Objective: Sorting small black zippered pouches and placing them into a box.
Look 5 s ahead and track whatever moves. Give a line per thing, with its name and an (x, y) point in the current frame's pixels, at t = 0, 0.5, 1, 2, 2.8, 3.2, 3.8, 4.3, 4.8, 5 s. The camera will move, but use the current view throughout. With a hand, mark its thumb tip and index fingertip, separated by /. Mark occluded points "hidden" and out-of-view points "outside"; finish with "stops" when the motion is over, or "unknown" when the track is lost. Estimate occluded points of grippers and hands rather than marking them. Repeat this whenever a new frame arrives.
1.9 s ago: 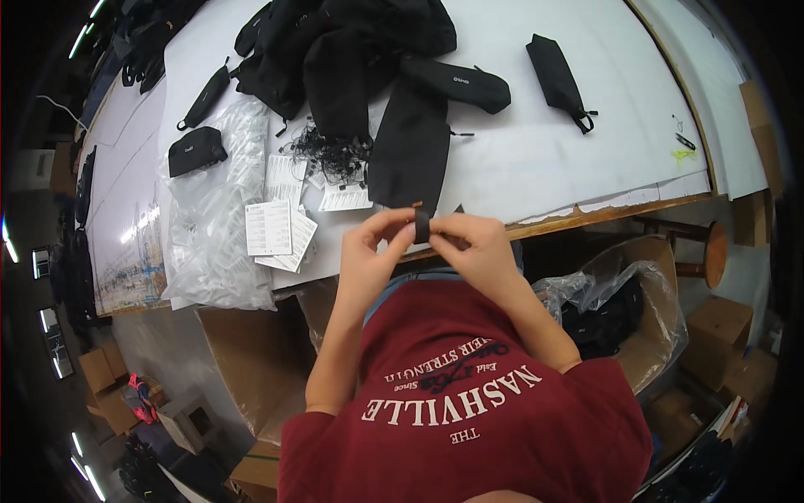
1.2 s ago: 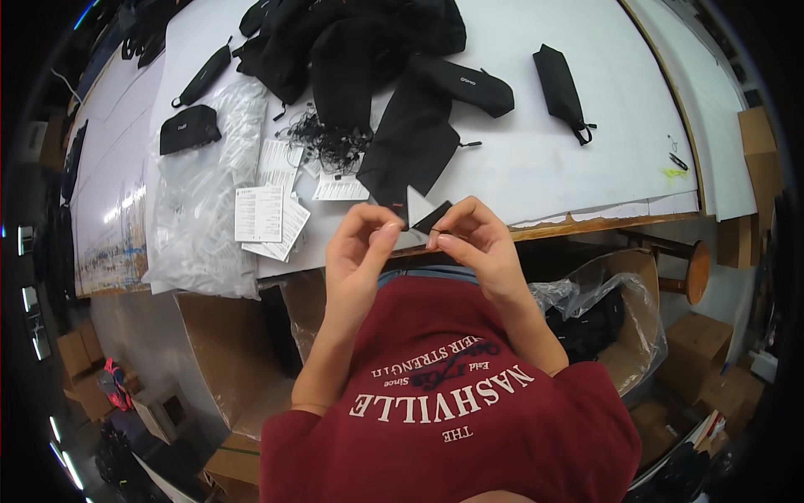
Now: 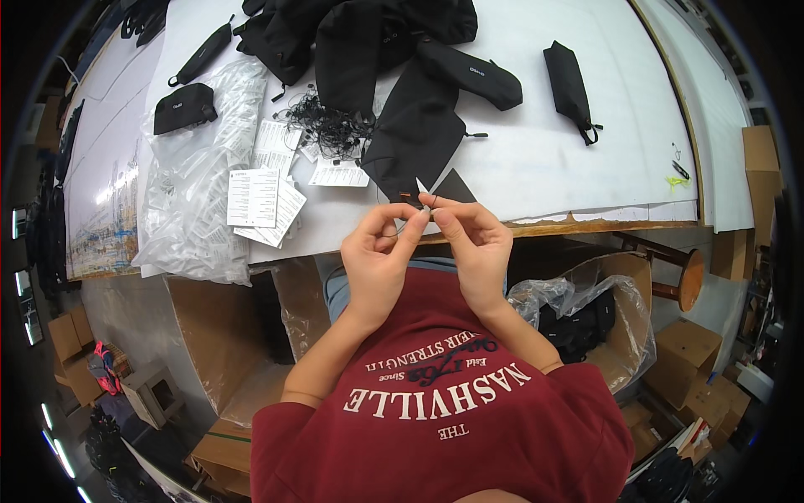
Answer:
black zippered pouch: hidden hidden outside (532, 6) (511, 142) (509, 165) (517, 179) (618, 77) (585, 93) (587, 98)
black zippered pouch: hidden hidden outside (560, 26) (536, 167) (566, 149) stops
folded black and white hang tag: (445, 191) (462, 176) (459, 250) stops
left hand: (420, 216)/(417, 215) (439, 213)/(435, 210) (513, 12)/(503, 23) (523, 78)/(505, 52) (511, 152)/(494, 133) (497, 159)/(483, 161) (483, 148)/(476, 135) (495, 395)/(542, 346) outside outside
right hand: (439, 215)/(435, 212) (451, 209)/(443, 210) (500, 34)/(486, 43) (570, 71)/(545, 58) (532, 174)/(551, 144) (532, 197)/(540, 182) (555, 205)/(558, 196) (641, 130)/(643, 125) (598, 123)/(609, 118) (588, 174)/(599, 174)

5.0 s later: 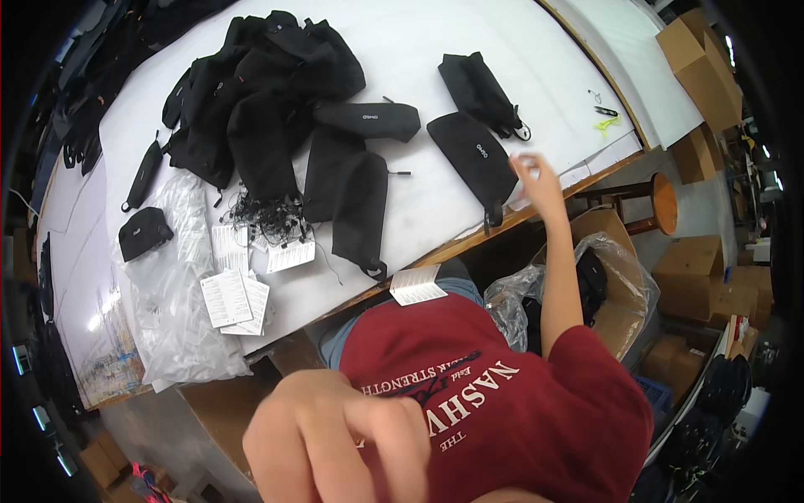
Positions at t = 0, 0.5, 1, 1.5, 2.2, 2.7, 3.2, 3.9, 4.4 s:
black zippered pouch: (361, 211) (361, 211) (361, 211) (361, 211) (340, 203) (381, 264) (359, 274) (352, 281) (351, 281)
black zippered pouch: (474, 157) (459, 181) (454, 186) (458, 159) (505, 84) stops
left hand: outside (428, 180)/(408, 157) (419, 169)/(410, 173) (391, 162)/(377, 148) (319, 206)/(312, 198) (349, 272)/(349, 251) (349, 292)/(353, 274) (340, 294)/(343, 270) (343, 293)/(344, 277)
right hand: (511, 162)/(524, 155) (497, 202)/(501, 181) (499, 186)/(506, 182) (506, 162)/(508, 146) (488, 140)/(489, 129) (388, 247)/(385, 237) (380, 262)/(377, 251) (382, 272)/(381, 261) (377, 264)/(369, 256)

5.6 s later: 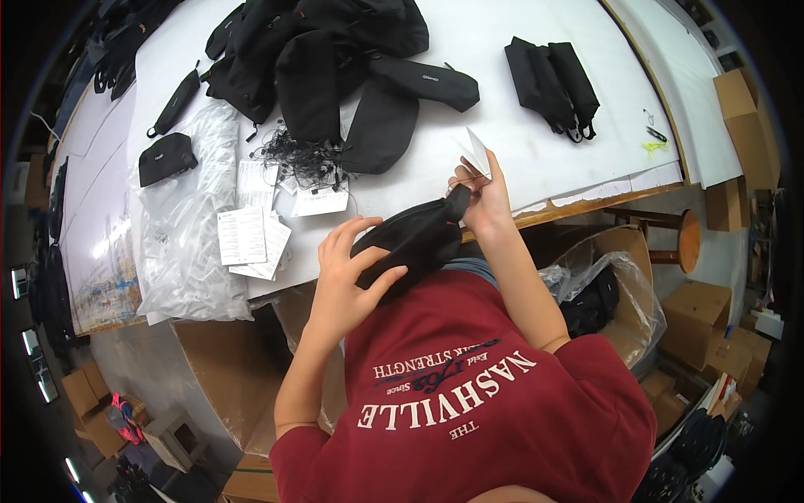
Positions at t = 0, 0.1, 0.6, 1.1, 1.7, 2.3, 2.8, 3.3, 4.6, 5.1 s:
black zippered pouch: (412, 241) (415, 242) (400, 248) (398, 261) (383, 258) (385, 252) (379, 255) (402, 195) (404, 194) (405, 203)
handful of white desiccant packets: hidden hidden hidden hidden (194, 211) (162, 234) (227, 162) (262, 154) stops
left hand: (401, 272)/(385, 261) (401, 274)/(387, 262) (388, 268)/(383, 254) (390, 267)/(386, 250) (215, 211)/(193, 187) (180, 221)/(166, 226) (243, 159)/(225, 151) (261, 149)/(256, 140) (414, 216)/(406, 195) (417, 222)/(411, 203)
right hand: (483, 150)/(460, 163) (485, 148)/(465, 159) (404, 250)/(422, 242) (424, 265)/(425, 250) (422, 270)/(423, 252) (423, 263)/(425, 245) (422, 264)/(422, 248) (442, 216)/(439, 206) (447, 156)/(449, 130) (455, 151)/(457, 143)

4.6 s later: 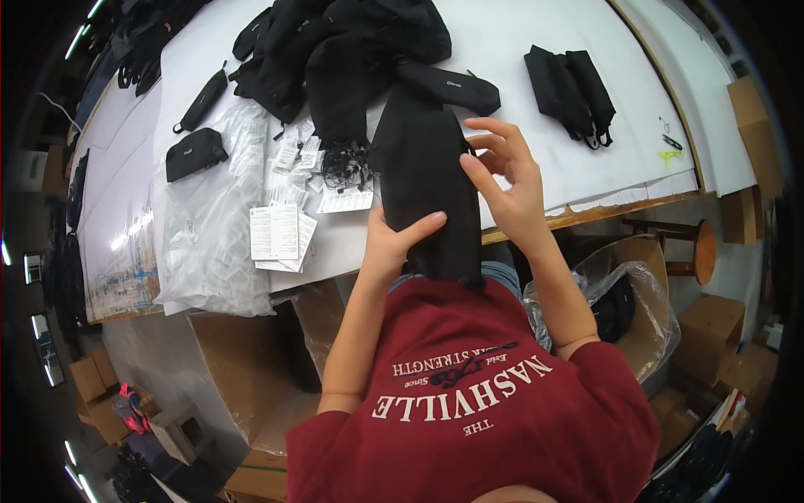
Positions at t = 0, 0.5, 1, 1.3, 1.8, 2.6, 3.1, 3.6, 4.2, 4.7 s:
black zippered pouch: (430, 192) (431, 201) (386, 182) (397, 190) (392, 189) (402, 180) (404, 206) (402, 214) (426, 233) (441, 216)
left hand: (439, 214)/(432, 195) (442, 220)/(436, 202) (383, 186)/(386, 168) (405, 208)/(395, 187) (399, 206)/(397, 192) (353, 211)/(299, 177) (393, 258)/(359, 248) (399, 275)/(356, 266) (367, 246)/(361, 229) (355, 225)/(351, 217)
right hand: (472, 156)/(474, 132) (480, 152)/(482, 144) (452, 250)/(446, 245) (453, 229)/(438, 177) (471, 165)/(480, 123) (473, 219)/(472, 198) (504, 226)/(507, 213) (510, 234)/(517, 221) (511, 240)/(508, 232) (520, 215)/(513, 206)

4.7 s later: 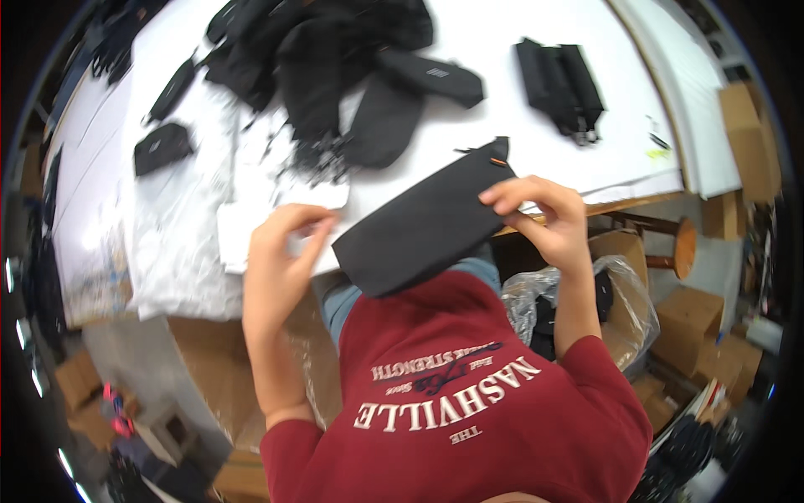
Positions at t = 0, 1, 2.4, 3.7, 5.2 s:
black zippered pouch: (423, 220) (590, 90) stops
folded black and white hang tag: (239, 233) (242, 225) (306, 195) (364, 223) (418, 220)
thin black tag string: hidden hidden (423, 189) (368, 206) (443, 193)
left hand: (329, 226)/(325, 218) (249, 234)/(210, 227) (284, 206)/(280, 197) (368, 227)/(364, 211) (353, 45)/(355, 24)
right hand: (508, 218)/(502, 209) (505, 133)/(504, 126) (411, 154)/(415, 148) (374, 209)/(376, 201) (447, 194)/(442, 203)

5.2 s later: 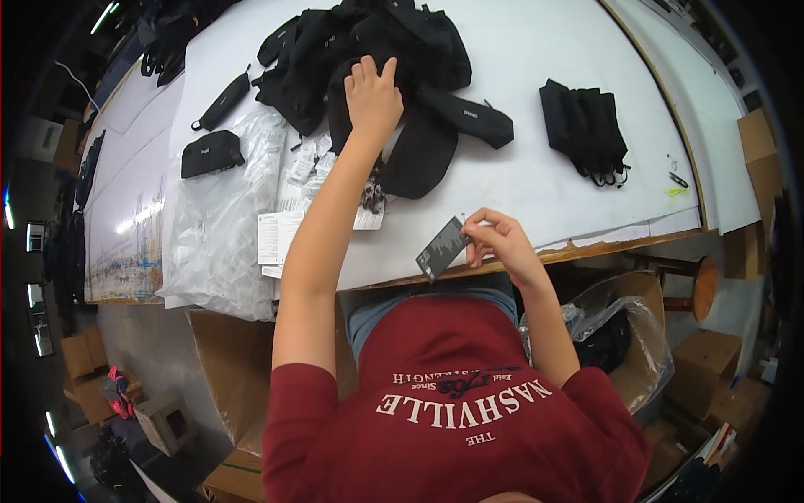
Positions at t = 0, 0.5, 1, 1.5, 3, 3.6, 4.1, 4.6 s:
black zippered pouch: (352, 111) (369, 106) (386, 138) (399, 161) (377, 218) stops
black zippered pouch: (418, 152) (418, 152) (418, 152) (418, 152) (418, 152) (418, 152) (418, 152) (442, 157)
folded black and white hang tag: (442, 248) (460, 205) (445, 198) (472, 229) (481, 221) (473, 238) (480, 229) (481, 231)
thin black tag string: (466, 225) (476, 186) (452, 182) (467, 212) (477, 218) (480, 230) (482, 221) (453, 234)
left hand: (392, 84)/(394, 65) (407, 125)/(406, 116) (432, 184)/(422, 178) (447, 214)/(445, 200) (469, 227)/(463, 224) (480, 235)/(463, 222) (477, 224)/(465, 218) (428, 155)/(401, 141)
right hand: (470, 226)/(465, 234) (477, 192)/(472, 196) (451, 183)/(445, 178) (466, 219)/(463, 210) (483, 211)/(484, 215) (485, 224)/(485, 226) (490, 208)/(486, 222) (505, 200)/(498, 220)

